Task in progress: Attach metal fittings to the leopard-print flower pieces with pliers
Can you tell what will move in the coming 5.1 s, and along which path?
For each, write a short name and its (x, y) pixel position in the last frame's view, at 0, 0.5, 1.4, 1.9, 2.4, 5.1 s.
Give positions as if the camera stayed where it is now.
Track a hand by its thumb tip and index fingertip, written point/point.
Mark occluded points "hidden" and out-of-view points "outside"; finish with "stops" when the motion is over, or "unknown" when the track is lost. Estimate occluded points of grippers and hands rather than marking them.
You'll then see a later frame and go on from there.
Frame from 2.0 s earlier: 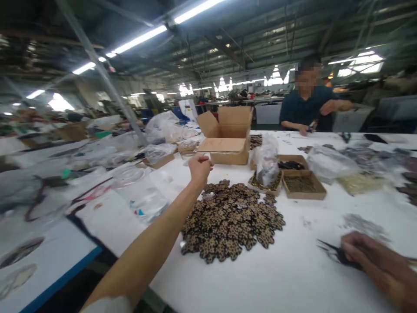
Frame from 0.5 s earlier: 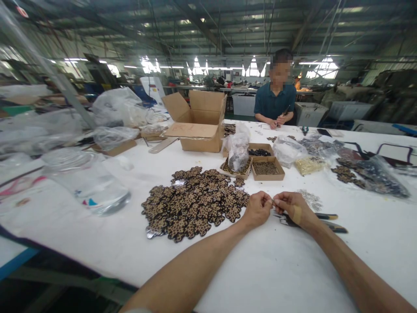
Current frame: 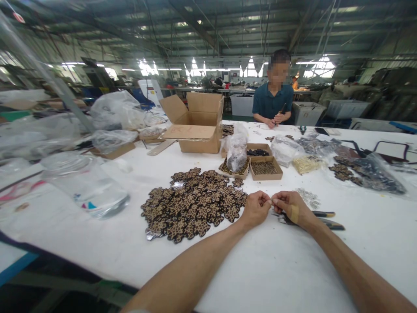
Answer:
left hand: (272, 202)/(270, 203) (272, 202)/(271, 204) (266, 210)/(263, 212) (189, 195)/(185, 197) (152, 168)/(154, 169) (263, 187)/(261, 193)
right hand: (272, 201)/(272, 203) (273, 201)/(272, 203) (269, 215)/(269, 216) unknown

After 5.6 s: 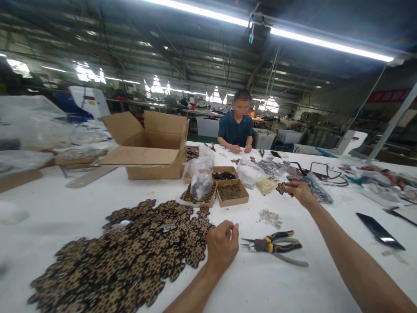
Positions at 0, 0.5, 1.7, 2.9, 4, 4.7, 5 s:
leopard-print flower piece: (270, 203) (226, 226) (229, 241) (248, 254) (243, 244) stops
left hand: (237, 226)/(235, 233) (233, 226)/(230, 226) (235, 237)/(235, 228) (253, 243)/(249, 246) (251, 241)/(244, 233) (248, 245)/(248, 237) (248, 242)/(247, 240)

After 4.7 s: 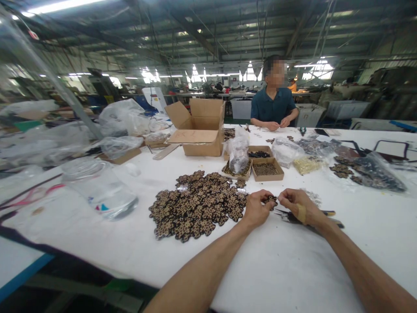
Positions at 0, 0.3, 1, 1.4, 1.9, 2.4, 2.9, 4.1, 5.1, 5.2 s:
leopard-print flower piece: (270, 201) (270, 201) (270, 203) (265, 195) (264, 197) (264, 198) (264, 199) (272, 207) stops
left hand: (275, 203)/(275, 198) (275, 202)/(274, 200) (275, 202)/(274, 205) (269, 195)/(268, 197) (267, 197)/(267, 198) (268, 197)/(268, 199) (267, 199)/(267, 201) (280, 205)/(278, 205) (276, 206)/(278, 205) (276, 206)/(278, 206)
right hand: (278, 200)/(281, 203) (279, 200)/(282, 205) (276, 203)/(278, 206) (282, 221)/(281, 222) (281, 235)/(279, 239) (284, 236)/(280, 240) (282, 241)/(279, 242) (281, 201)/(282, 197) stops

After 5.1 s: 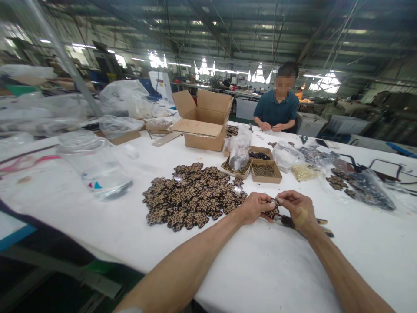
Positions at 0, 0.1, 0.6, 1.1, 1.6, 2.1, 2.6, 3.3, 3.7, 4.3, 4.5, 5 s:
right hand: (278, 200)/(280, 197) (278, 201)/(280, 197) (277, 202)/(277, 195) (277, 204)/(275, 205) (277, 203)/(276, 204) (280, 202)/(279, 202) (282, 201)/(281, 202) (280, 203)/(281, 206) (279, 201)/(279, 204) (276, 199)/(275, 202) (278, 201)/(279, 205) (278, 202)/(278, 207)

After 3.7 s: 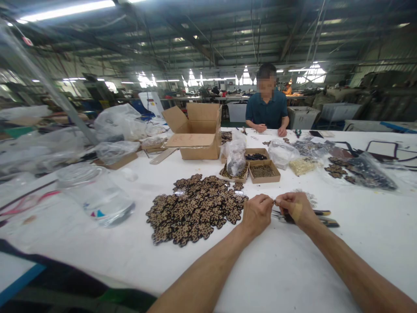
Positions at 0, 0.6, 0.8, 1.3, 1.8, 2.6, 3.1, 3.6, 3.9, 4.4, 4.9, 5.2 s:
small silver metal fitting: hidden hidden hidden hidden hidden hidden hidden hidden (289, 197) (274, 202) (275, 201) (274, 204)
right hand: (276, 201)/(277, 204) (272, 200)/(272, 202) (274, 201)/(276, 204) (274, 202)/(276, 207) (274, 201)/(275, 207) (310, 191)/(308, 191) (321, 203)/(319, 202) (320, 205)/(327, 209) (292, 197)/(293, 199) (275, 205)/(278, 205) (277, 202)/(280, 206) (275, 205)/(280, 209)

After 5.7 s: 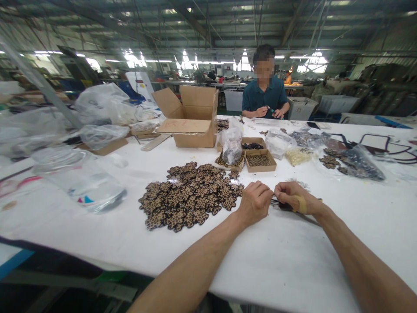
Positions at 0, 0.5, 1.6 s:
left hand: (272, 197)/(274, 198) (271, 196)/(273, 197) (263, 190)/(263, 191)
right hand: (276, 196)/(281, 200) (276, 196)/(280, 199) (302, 218)/(294, 202)

